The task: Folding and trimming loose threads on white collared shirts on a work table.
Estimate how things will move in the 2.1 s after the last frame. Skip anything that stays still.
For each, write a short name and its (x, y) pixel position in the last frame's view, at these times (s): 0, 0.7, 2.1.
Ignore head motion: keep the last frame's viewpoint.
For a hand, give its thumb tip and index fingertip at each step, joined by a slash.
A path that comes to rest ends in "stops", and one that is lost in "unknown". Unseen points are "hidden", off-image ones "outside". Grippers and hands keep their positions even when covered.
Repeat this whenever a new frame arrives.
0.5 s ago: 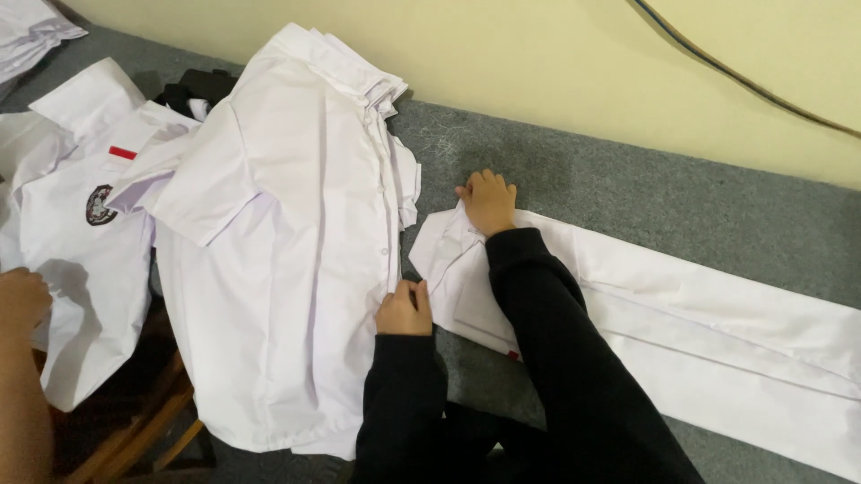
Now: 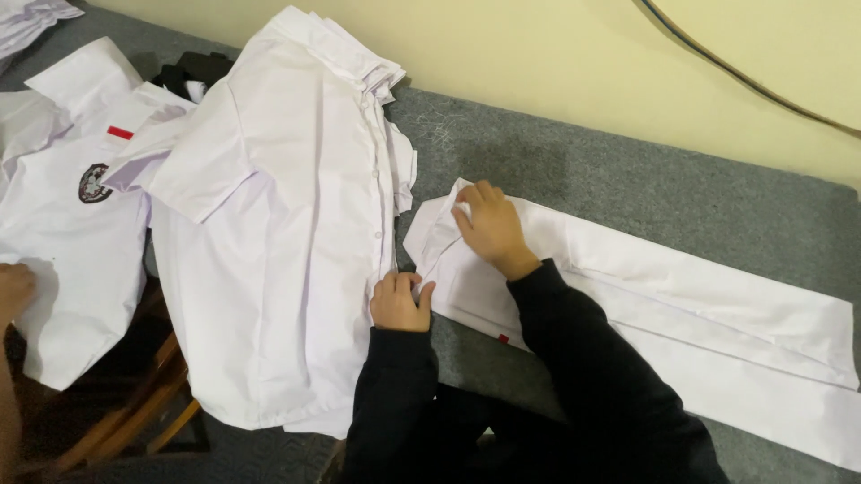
left hand: (433, 284)/(416, 284) (427, 274)/(414, 267) (515, 223)/(482, 192)
right hand: (455, 214)/(460, 205) (477, 242)/(475, 205) (580, 248)/(610, 229)

